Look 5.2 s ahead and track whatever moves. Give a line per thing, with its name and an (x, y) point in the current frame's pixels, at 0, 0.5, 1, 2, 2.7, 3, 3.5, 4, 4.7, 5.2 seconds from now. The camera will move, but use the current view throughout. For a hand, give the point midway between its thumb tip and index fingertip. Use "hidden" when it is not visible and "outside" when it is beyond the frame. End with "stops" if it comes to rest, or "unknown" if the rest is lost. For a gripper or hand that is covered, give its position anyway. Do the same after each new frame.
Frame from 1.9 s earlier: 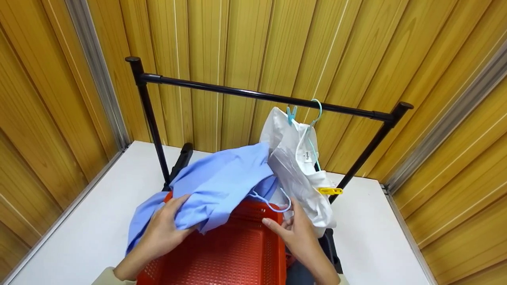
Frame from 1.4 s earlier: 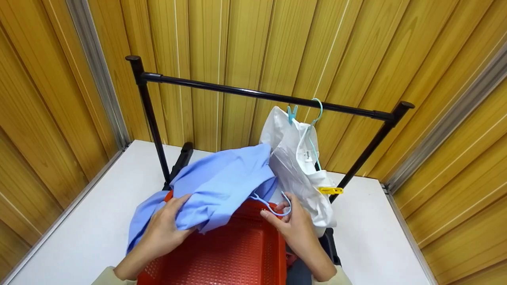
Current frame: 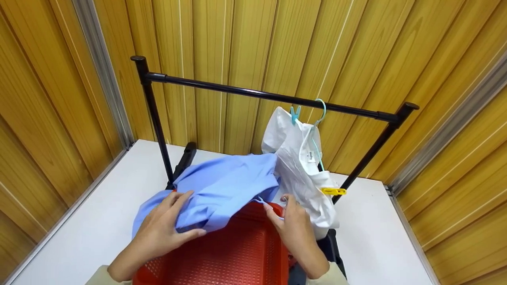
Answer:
light blue wire hanger: (257, 200) (256, 201) (256, 202) (263, 204) (237, 210) (237, 210) (235, 214) (236, 215) (232, 223) (230, 216)
left hand: (205, 213) (231, 210) (226, 211) (197, 206) (191, 210) (194, 212) (195, 212) (196, 211) (201, 211) (206, 220)
right hand: (277, 206) (275, 208) (275, 207) (278, 208) (282, 209) (283, 210) (286, 212) stops

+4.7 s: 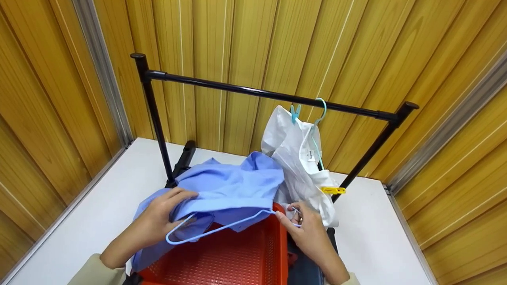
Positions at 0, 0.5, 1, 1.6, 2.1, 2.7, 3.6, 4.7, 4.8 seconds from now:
light blue wire hanger: (231, 222) (230, 214) (228, 218) (225, 218) (220, 217) (214, 215) (181, 205) (194, 147) (195, 140)
left hand: (201, 210) (206, 218) (209, 221) (203, 222) (193, 223) (181, 225) (148, 217) (167, 178) (168, 174)
right hand: (286, 215) (287, 214) (277, 221) (271, 222) (273, 218) (273, 207) (280, 217) (271, 224) (271, 224)

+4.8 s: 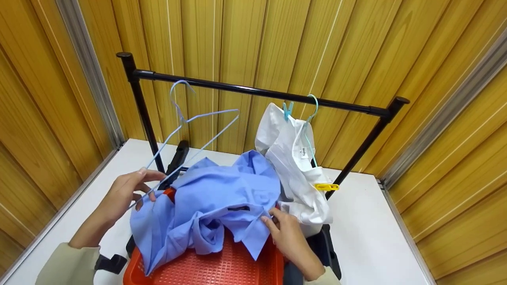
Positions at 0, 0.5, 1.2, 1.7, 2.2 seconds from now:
light blue wire hanger: (186, 140) (189, 125) (191, 131) stops
left hand: (160, 176) (166, 160) (170, 173) (176, 206) (201, 230)

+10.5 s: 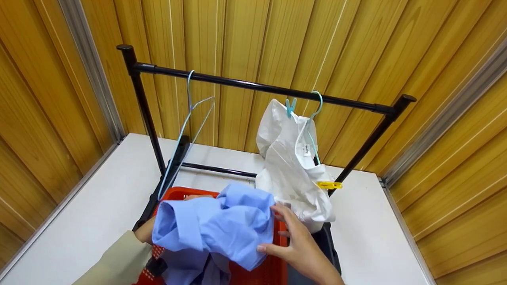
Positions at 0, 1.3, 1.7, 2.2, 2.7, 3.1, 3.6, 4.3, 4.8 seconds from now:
light blue shirt: (215, 230) (216, 246) (213, 245) (221, 242) stops
teal clothespin: (290, 107) (290, 107) (290, 107) (290, 107) (290, 107) (290, 107) (290, 107) (290, 107) (306, 108)
yellow clothespin: (330, 185) (330, 185) (330, 185) (330, 185) (330, 185) (330, 185) (330, 185) (330, 185) (298, 186)
left hand: (209, 201) (225, 263) outside (218, 282) (219, 278) (242, 254) (277, 214) (302, 194) (309, 191)
right hand: (267, 228) (240, 246) (253, 246) (260, 246) (266, 236) (291, 224) (335, 222) (315, 210) (288, 218)

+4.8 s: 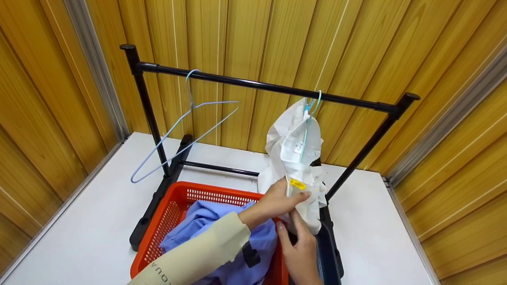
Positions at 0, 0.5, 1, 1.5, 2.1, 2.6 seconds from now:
white shirt: (293, 162) (295, 165) (291, 161) (288, 163) (289, 172) (288, 177)
mint green wire hanger: (309, 117) (308, 116) (298, 113) (308, 115) (315, 144) (311, 172)
teal clothespin: (307, 107) (309, 106) (306, 89) (318, 88) (323, 115) (322, 137)
yellow clothespin: (298, 184) (287, 179) (270, 170) (264, 173) (261, 199) (253, 223)
left hand: (310, 190) (297, 182) (281, 171) (271, 169) (267, 187) (262, 202)
right hand: (289, 216) (281, 220) (292, 218) (308, 214) (338, 192) (338, 179)

